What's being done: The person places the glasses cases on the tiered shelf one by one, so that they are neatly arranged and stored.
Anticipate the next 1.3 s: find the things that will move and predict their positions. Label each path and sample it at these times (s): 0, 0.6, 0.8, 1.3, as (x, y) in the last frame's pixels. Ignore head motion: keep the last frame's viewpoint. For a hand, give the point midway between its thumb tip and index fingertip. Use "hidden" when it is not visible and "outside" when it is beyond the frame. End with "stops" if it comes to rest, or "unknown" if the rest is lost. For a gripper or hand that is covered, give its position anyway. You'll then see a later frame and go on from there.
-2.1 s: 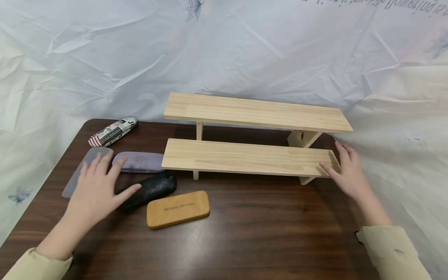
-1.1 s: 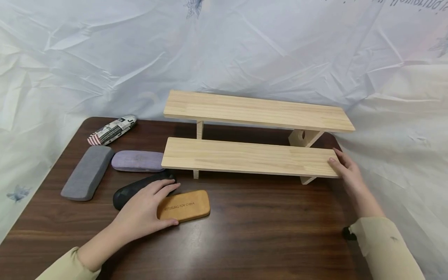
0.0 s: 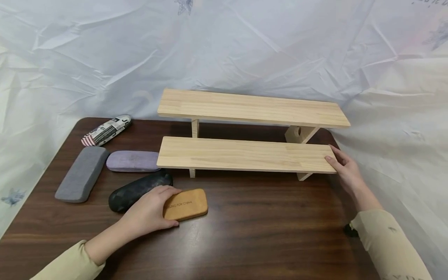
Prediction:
tan glasses case: (176, 206) (188, 199) (192, 187) (199, 145)
left hand: (179, 209) (190, 200) (194, 188) (201, 145)

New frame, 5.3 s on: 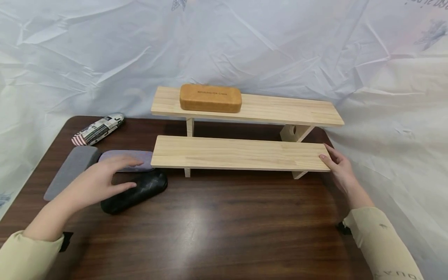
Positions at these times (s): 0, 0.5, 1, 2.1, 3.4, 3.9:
black glasses case: (136, 192) (137, 189) (137, 188) (145, 196) (222, 195) (254, 180)
left hand: (138, 176) (138, 189) (140, 191) (147, 198) (226, 195) (258, 180)

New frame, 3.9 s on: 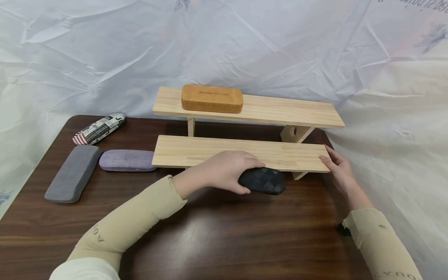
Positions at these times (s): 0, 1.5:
black glasses case: (255, 180) (283, 108)
left hand: (259, 180) (288, 106)

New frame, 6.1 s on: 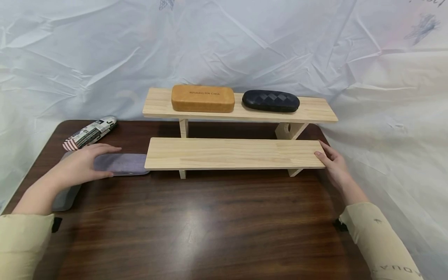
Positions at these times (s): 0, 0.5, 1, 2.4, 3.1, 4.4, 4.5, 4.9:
purple glasses case: (122, 164) (121, 164) (121, 164) (113, 149) (155, 145) (176, 149) stops
left hand: (115, 163) (113, 165) (112, 166) (97, 153) (143, 148) (166, 149) stops

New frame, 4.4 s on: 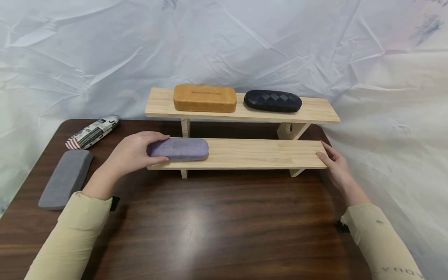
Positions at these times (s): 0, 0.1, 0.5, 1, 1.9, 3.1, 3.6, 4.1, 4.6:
gray glasses case: (66, 179) (66, 179) (66, 179) (66, 179) (66, 179) (72, 177) (74, 177) (76, 176) (99, 171)
left hand: (168, 149) (168, 149) (168, 148) (148, 146) (87, 157) (61, 175) (65, 174) (65, 175) (92, 171)

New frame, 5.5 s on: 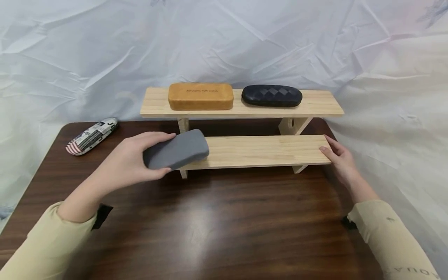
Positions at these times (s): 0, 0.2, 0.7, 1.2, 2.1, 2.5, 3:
gray glasses case: (176, 151) (193, 146) (231, 141) (238, 141) (238, 148) stops
left hand: (172, 153) (190, 149) (231, 140) (242, 141) (242, 149) (240, 147) (219, 142)

